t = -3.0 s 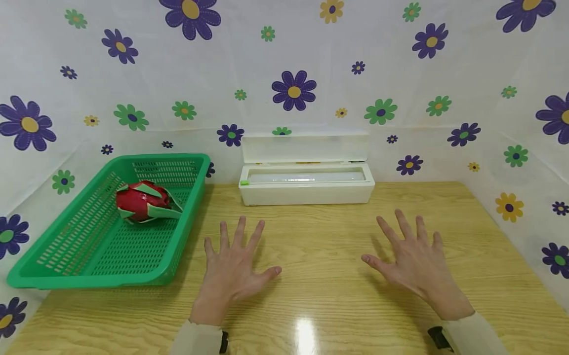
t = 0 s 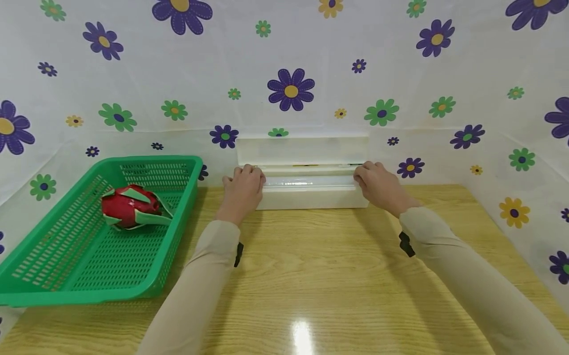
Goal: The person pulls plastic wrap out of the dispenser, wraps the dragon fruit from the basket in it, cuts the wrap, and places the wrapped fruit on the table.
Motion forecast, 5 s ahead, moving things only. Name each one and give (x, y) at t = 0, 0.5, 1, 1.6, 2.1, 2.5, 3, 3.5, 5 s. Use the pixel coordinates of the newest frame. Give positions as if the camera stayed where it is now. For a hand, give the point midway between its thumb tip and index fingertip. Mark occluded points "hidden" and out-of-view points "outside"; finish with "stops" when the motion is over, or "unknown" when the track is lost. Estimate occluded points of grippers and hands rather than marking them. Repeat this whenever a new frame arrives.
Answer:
left hand: (255, 179) (253, 183) (260, 180) (263, 178) (264, 171) (263, 171) (263, 172) (260, 174) (250, 165)
right hand: (343, 180) (340, 184) (345, 183) (347, 183) (349, 176) (349, 170) (348, 169) (349, 172) (359, 165)

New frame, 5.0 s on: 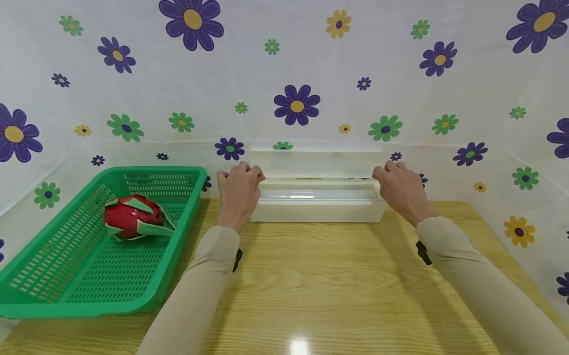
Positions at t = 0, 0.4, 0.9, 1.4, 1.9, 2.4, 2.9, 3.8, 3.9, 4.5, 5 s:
clear plastic wrap sheet: (317, 186) (318, 185) (318, 182) (318, 181) (318, 179) (318, 177) stops
left hand: (254, 176) (253, 173) (255, 166) (252, 160) (250, 156) (250, 153) (249, 151) (253, 151) (255, 154) stops
right hand: (363, 178) (363, 175) (362, 168) (362, 161) (363, 156) (365, 153) (366, 151) (367, 150) (364, 153) stops

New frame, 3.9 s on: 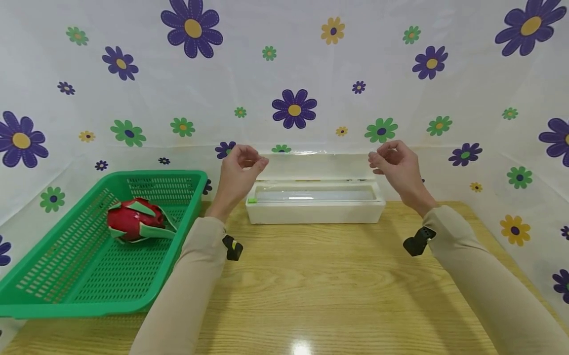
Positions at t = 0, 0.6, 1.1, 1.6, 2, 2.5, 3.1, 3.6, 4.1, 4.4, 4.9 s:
left hand: (254, 157) (251, 154) (253, 158) (252, 155) (252, 152) (251, 150) (250, 148) (250, 147) (249, 147) (249, 144) (250, 140)
right hand: (360, 154) (358, 154) (360, 155) (361, 151) (363, 148) (364, 146) (365, 144) (364, 145) (364, 143) (366, 143) (368, 139)

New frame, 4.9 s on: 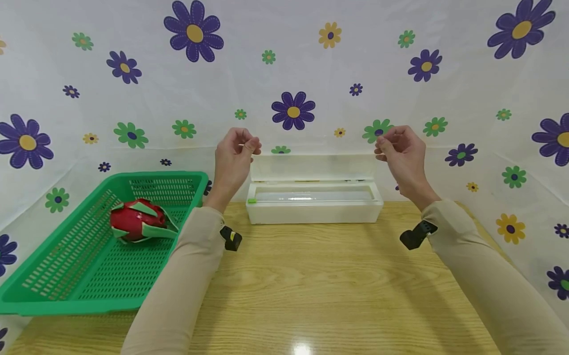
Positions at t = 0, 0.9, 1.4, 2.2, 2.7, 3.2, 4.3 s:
clear plastic wrap sheet: (316, 167) (315, 164) (315, 162) (315, 161) (315, 158) (315, 157) (315, 153)
left hand: (250, 141) (247, 137) (247, 135) (246, 131) (244, 127) (243, 124) (239, 117)
right hand: (365, 140) (366, 135) (368, 132) (370, 128) (371, 124) (372, 120) (375, 111)

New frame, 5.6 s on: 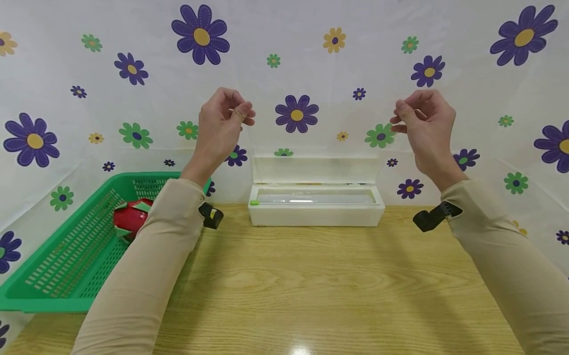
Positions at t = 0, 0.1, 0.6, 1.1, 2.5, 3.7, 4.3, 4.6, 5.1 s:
clear plastic wrap sheet: (318, 151) (318, 151) (319, 149) (319, 147) (320, 143) (320, 140) (320, 136) stops
left hand: (243, 109) (243, 108) (241, 105) (240, 102) (237, 92) (235, 84) (232, 77) (231, 74) (229, 68)

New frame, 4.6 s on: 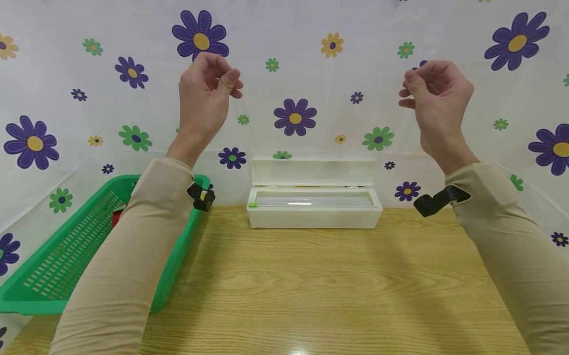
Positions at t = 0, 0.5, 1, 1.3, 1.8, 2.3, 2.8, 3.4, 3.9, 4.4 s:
clear plastic wrap sheet: (318, 138) (318, 136) (319, 135) (319, 134) (320, 138) (323, 154) (322, 169) (322, 179) (320, 198) (319, 210)
left hand: (231, 78) (229, 72) (226, 69) (225, 67) (223, 66) (221, 97) (220, 123) (231, 147) (237, 172) (245, 186)
right hand: (394, 78) (397, 73) (399, 71) (402, 68) (409, 70) (419, 102) (415, 124) (404, 144) (389, 171) (382, 185)

